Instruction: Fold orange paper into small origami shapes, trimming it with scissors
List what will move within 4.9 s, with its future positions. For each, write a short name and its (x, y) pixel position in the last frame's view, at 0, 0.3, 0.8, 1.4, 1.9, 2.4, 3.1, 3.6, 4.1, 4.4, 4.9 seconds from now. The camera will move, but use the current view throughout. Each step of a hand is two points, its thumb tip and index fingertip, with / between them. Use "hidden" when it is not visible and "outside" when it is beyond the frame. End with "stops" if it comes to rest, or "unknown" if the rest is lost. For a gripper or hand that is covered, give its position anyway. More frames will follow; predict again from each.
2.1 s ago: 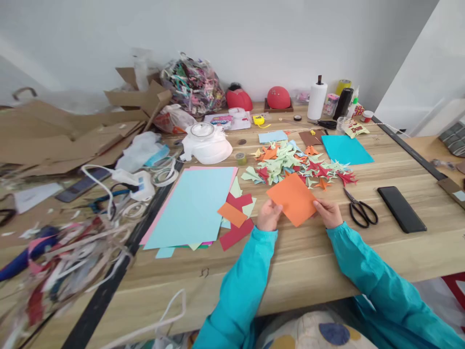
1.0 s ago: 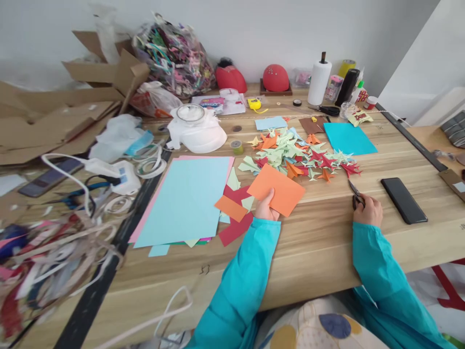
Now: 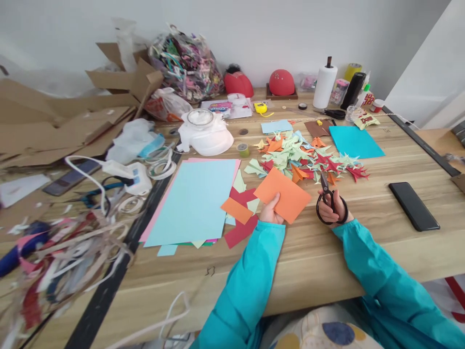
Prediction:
black-handled scissors: (328, 199) (333, 202) (321, 222) (322, 222) (323, 221) (326, 222) (326, 222) (320, 223) stops
right hand: (336, 189)/(317, 191) (345, 193)/(318, 197) (323, 213)/(302, 221) (324, 214)/(304, 222) (324, 212)/(305, 221) (332, 216)/(308, 200) (325, 226)/(309, 200) (314, 234)/(306, 202) (315, 232)/(304, 204) (322, 219)/(302, 209) (323, 215)/(301, 206)

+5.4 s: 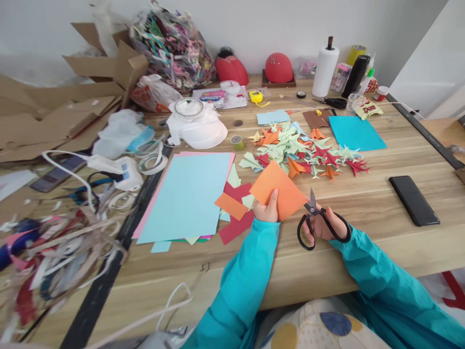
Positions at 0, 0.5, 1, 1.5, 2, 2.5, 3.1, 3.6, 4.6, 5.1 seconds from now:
orange paper sheet: (278, 191) (279, 192) (278, 192) (276, 191) (280, 193) (277, 192) (282, 195) (284, 196) (292, 204) (287, 203)
black-handled scissors: (318, 217) (318, 216) (318, 216) (320, 216) (319, 218) (321, 217) (321, 218) (327, 216) (331, 218) (331, 217)
left hand: (277, 190)/(272, 189) (276, 190)/(271, 188) (274, 191)/(268, 187) (273, 189)/(267, 186) (280, 192)/(272, 187) (276, 190)/(270, 188) (281, 193)/(275, 190) (281, 192)/(280, 189) (290, 198)/(285, 192) (284, 196)/(279, 188)
right hand: (326, 207)/(300, 199) (331, 201)/(301, 198) (333, 198)/(301, 197) (334, 197)/(300, 199) (328, 199)/(299, 207) (331, 195)/(300, 203) (331, 194)/(301, 207) (333, 193)/(302, 205) (332, 197)/(306, 208) (340, 191)/(306, 198)

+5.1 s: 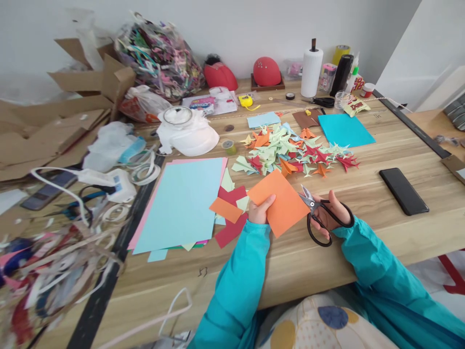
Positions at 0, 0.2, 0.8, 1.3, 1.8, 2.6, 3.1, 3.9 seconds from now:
orange paper sheet: (279, 203) (280, 204) (283, 205) (284, 206) (287, 207) (290, 209) (292, 210) (294, 216)
left hand: (275, 195)/(271, 188) (277, 196)/(274, 191) (281, 198)/(278, 192) (283, 200)/(278, 194) (285, 201)/(280, 195) (287, 203)/(283, 196) (289, 205)/(285, 195) (285, 203)/(283, 198)
right hand: (329, 187)/(297, 197) (326, 190)/(296, 202) (325, 195)/(298, 209) (324, 193)/(297, 207) (325, 190)/(298, 204) (324, 189)/(298, 203) (326, 188)/(299, 198) (326, 190)/(300, 202)

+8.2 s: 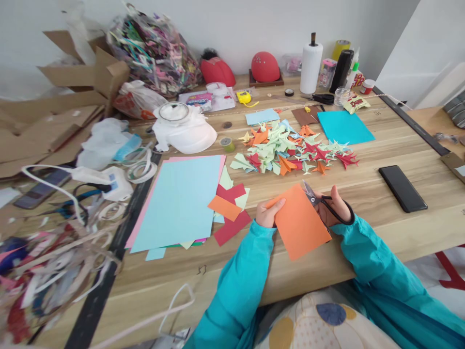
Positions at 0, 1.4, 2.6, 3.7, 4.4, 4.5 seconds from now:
orange paper sheet: (298, 221) (290, 225) (293, 213) (303, 218) (313, 210) (311, 208)
black-handled scissors: (323, 207) (327, 212) (334, 189) (354, 195) stops
orange paper square: hidden hidden hidden hidden (240, 217) (234, 210)
left hand: (286, 200)/(286, 200) (282, 199)/(283, 199) (282, 197)/(283, 197) (293, 210)/(294, 198) (233, 204)/(220, 183) (263, 207)/(256, 187)
right hand: (330, 184)/(301, 193) (335, 186)/(301, 200) (332, 182)/(328, 174) (317, 216)/(312, 218) (322, 210)/(317, 207) (321, 207)/(315, 204)

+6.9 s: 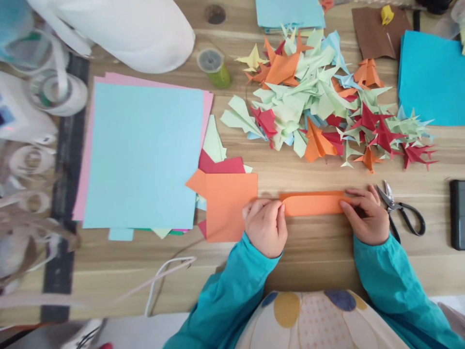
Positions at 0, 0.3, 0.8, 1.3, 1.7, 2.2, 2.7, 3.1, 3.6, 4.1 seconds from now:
left hand: (282, 206)/(284, 206) (307, 234)/(313, 220) (320, 240)/(312, 209) (320, 241)/(311, 208) (319, 240)/(311, 207) (318, 238)/(310, 207) (319, 237)/(311, 207) (318, 236)/(310, 207) (318, 236)/(311, 207) (320, 237)/(315, 208)

